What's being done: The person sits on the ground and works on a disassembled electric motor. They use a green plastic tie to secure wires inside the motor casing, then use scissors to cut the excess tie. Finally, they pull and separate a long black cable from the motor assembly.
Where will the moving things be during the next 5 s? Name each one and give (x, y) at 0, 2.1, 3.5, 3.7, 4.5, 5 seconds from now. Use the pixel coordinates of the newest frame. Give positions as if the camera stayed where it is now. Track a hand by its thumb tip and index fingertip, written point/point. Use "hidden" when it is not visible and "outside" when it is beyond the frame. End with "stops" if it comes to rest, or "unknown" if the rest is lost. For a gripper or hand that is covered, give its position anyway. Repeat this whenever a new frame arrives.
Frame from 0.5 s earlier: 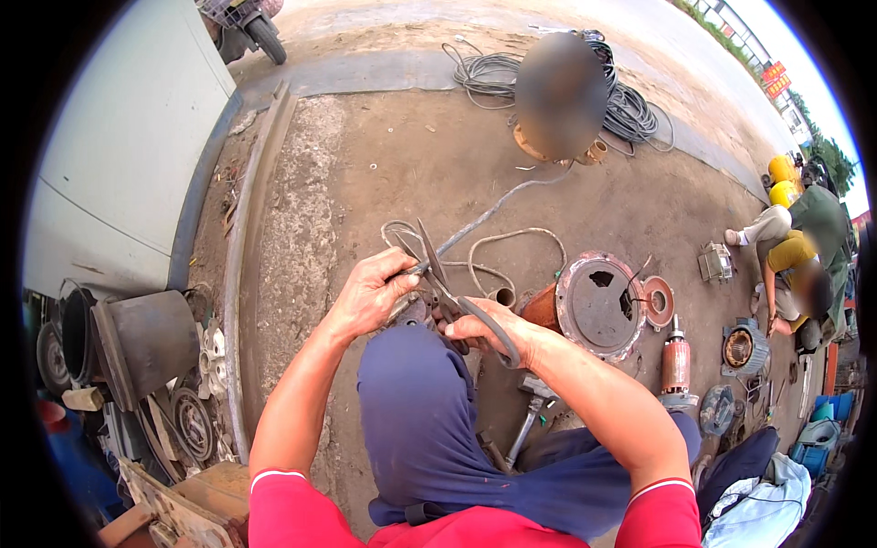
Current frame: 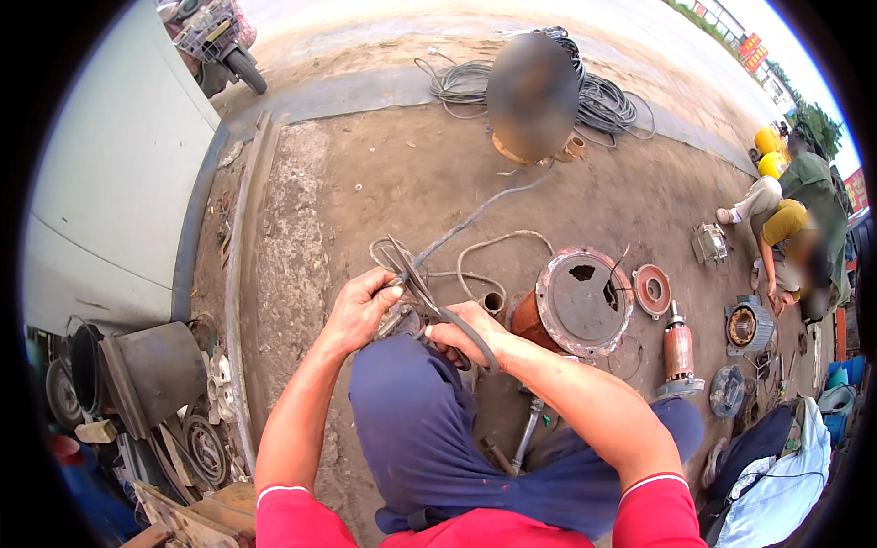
large metal scissors: (430, 301) (541, 125) (465, 293) (457, 316) (450, 351) (456, 353)
short grey cable with green tie: (496, 240) (459, 269) (387, 277) stops
long grey pump power cable: (482, 207) (463, 205) (463, 205) (463, 205) (448, 218) (437, 211)
left hand: (404, 292)/(397, 292) (403, 13)/(406, 12) (311, 263)/(309, 267) (336, 266)/(324, 256) (359, 320)/(369, 310) (407, 303)/(417, 293)
right hand: (428, 332)/(437, 342) (555, 66)/(554, 68) (452, 316)/(461, 314) (447, 336)/(454, 339) (443, 363)/(447, 364) (451, 372)/(455, 370)

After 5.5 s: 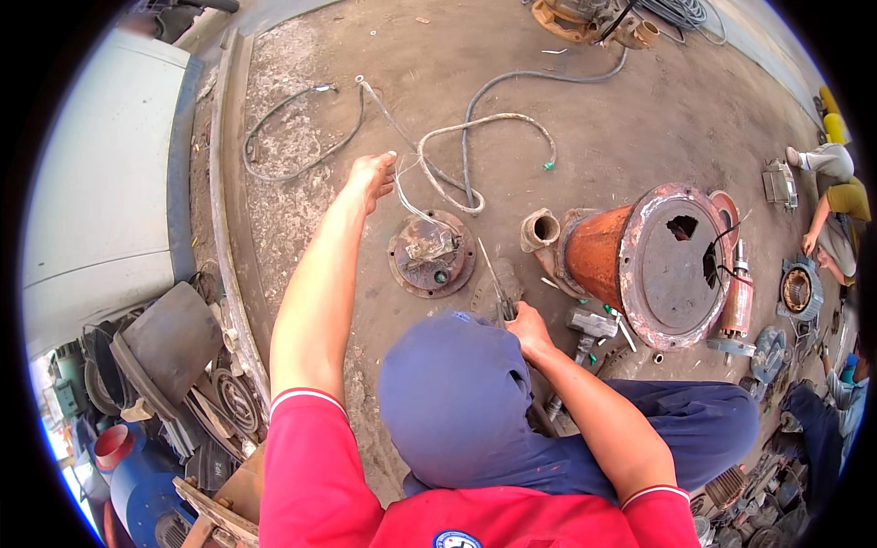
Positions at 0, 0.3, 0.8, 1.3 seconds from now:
large metal scissors: (500, 295) (523, 313) (530, 302) hidden
short grey cable with green tie: (397, 130) (402, 138) (325, 45) hidden
left hand: (393, 157)/(390, 164) (430, 153)/(408, 151) (320, 31)/(315, 24) unknown
right hand: (500, 323)/(509, 316) (528, 342)/(544, 333) (526, 332)/(535, 315) (549, 308)/(571, 266)

